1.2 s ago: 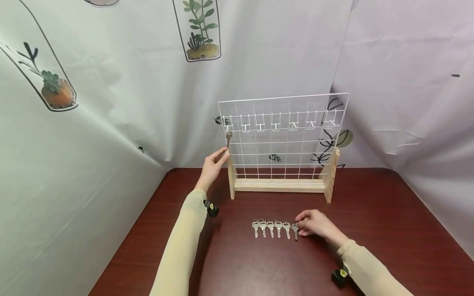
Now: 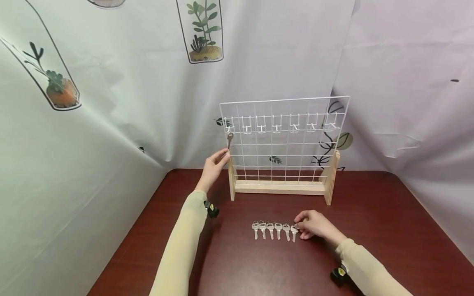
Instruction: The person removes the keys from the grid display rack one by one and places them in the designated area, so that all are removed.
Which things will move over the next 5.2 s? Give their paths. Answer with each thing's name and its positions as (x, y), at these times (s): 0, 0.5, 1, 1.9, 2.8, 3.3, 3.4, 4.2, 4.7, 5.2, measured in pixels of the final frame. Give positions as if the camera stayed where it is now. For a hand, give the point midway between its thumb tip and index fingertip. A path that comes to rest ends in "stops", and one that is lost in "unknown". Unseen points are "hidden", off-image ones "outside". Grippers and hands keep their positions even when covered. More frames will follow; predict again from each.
right hand: (293, 229) (297, 226) (294, 214) (267, 166) (240, 146) (233, 137) (231, 136) (224, 134) stops

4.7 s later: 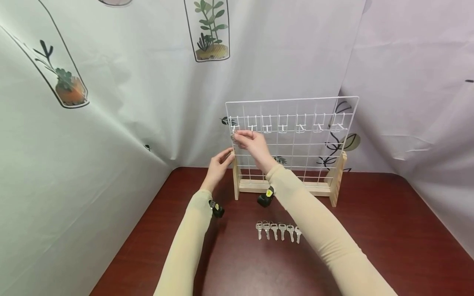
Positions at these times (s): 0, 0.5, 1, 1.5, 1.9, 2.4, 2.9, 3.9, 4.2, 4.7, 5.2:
silver key with small ring: (234, 141) (234, 142) (236, 145) (248, 150) (265, 159) (284, 164) (304, 184) (312, 220) (312, 227) (312, 231) (311, 231)
right hand: (231, 134) (230, 134) (232, 137) (244, 143) (259, 152) (283, 161) (303, 178) (312, 217) (311, 223) (310, 227) (311, 228)

